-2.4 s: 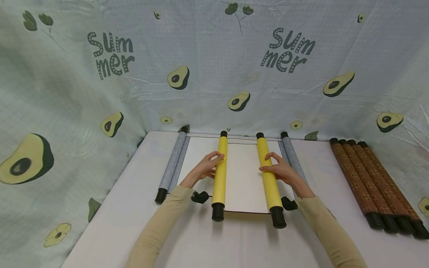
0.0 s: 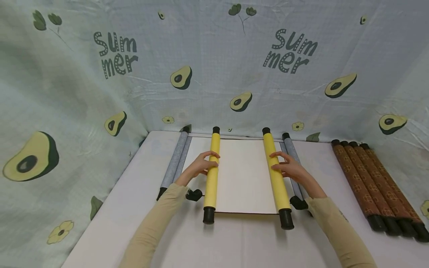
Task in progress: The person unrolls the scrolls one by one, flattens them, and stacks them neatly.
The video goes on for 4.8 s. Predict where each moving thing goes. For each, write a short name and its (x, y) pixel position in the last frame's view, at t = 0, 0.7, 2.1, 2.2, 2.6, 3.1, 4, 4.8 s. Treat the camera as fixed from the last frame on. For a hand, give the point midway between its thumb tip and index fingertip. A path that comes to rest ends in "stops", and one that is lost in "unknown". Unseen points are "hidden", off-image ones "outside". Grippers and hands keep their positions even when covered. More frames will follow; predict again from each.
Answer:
left hand: (216, 161) (218, 162) (213, 161) (213, 160) (213, 161) (210, 163) (209, 165) (209, 166)
right hand: (267, 161) (267, 165) (273, 166) (273, 167) (275, 168) (279, 167) (282, 170) (287, 170)

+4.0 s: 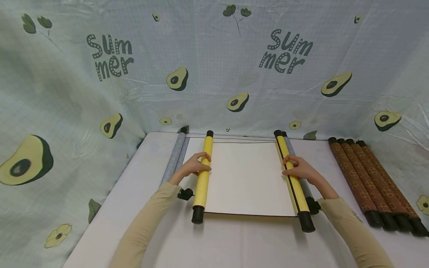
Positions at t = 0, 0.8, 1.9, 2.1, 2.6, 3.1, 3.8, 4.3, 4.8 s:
left hand: (208, 165) (207, 167) (201, 164) (200, 163) (200, 163) (198, 163) (197, 163) (194, 162) (193, 163)
right hand: (280, 169) (285, 169) (291, 166) (291, 165) (293, 166) (295, 167) (298, 168) (301, 168) (302, 168)

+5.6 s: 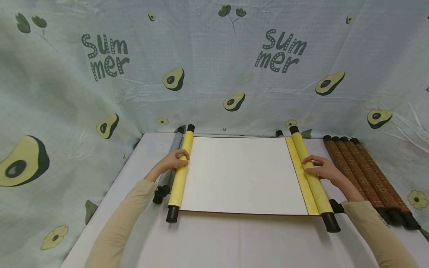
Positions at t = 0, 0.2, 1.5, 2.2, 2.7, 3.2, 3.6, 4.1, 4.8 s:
left hand: (187, 161) (187, 162) (182, 161) (181, 160) (180, 160) (180, 157) stops
right hand: (301, 166) (300, 167) (302, 164) (307, 165) (309, 165) (312, 162) (317, 161) (318, 165) (318, 161)

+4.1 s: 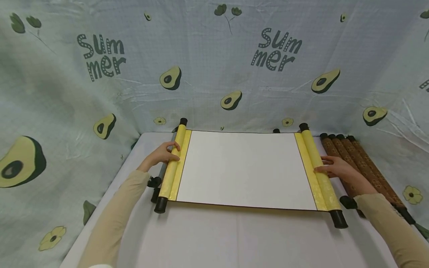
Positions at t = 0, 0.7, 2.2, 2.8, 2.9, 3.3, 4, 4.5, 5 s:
left hand: (177, 155) (177, 155) (174, 148) (174, 150) (174, 151) (174, 152) (179, 156) (178, 167) (175, 197)
right hand: (314, 163) (315, 159) (314, 159) (309, 157) (308, 156) (305, 157) (301, 161) (302, 169) (308, 187)

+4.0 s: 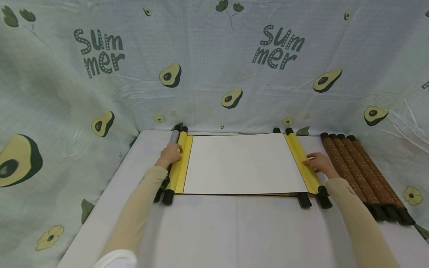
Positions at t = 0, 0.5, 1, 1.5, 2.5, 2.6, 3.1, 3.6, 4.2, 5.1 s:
left hand: (179, 154) (178, 166) (176, 197) (170, 198) (166, 194) (166, 194) (170, 192) (173, 192) (188, 194) (200, 196)
right hand: (302, 160) (303, 168) (309, 186) (314, 198) (310, 197) (309, 197) (308, 197) (313, 189) (331, 182) (343, 173)

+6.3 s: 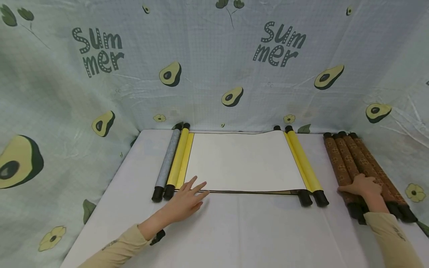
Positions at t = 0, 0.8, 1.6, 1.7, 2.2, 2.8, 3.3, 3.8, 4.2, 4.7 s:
brown patterned scroll with black ends: (347, 171) (351, 170) (345, 170) (346, 170) (348, 171) (346, 170) (334, 160) (311, 156) (294, 156) (266, 163)
right hand: (347, 184) (355, 176) (340, 174) (339, 176) (345, 179) (343, 176) (329, 167) (311, 165) (295, 166) (266, 173)

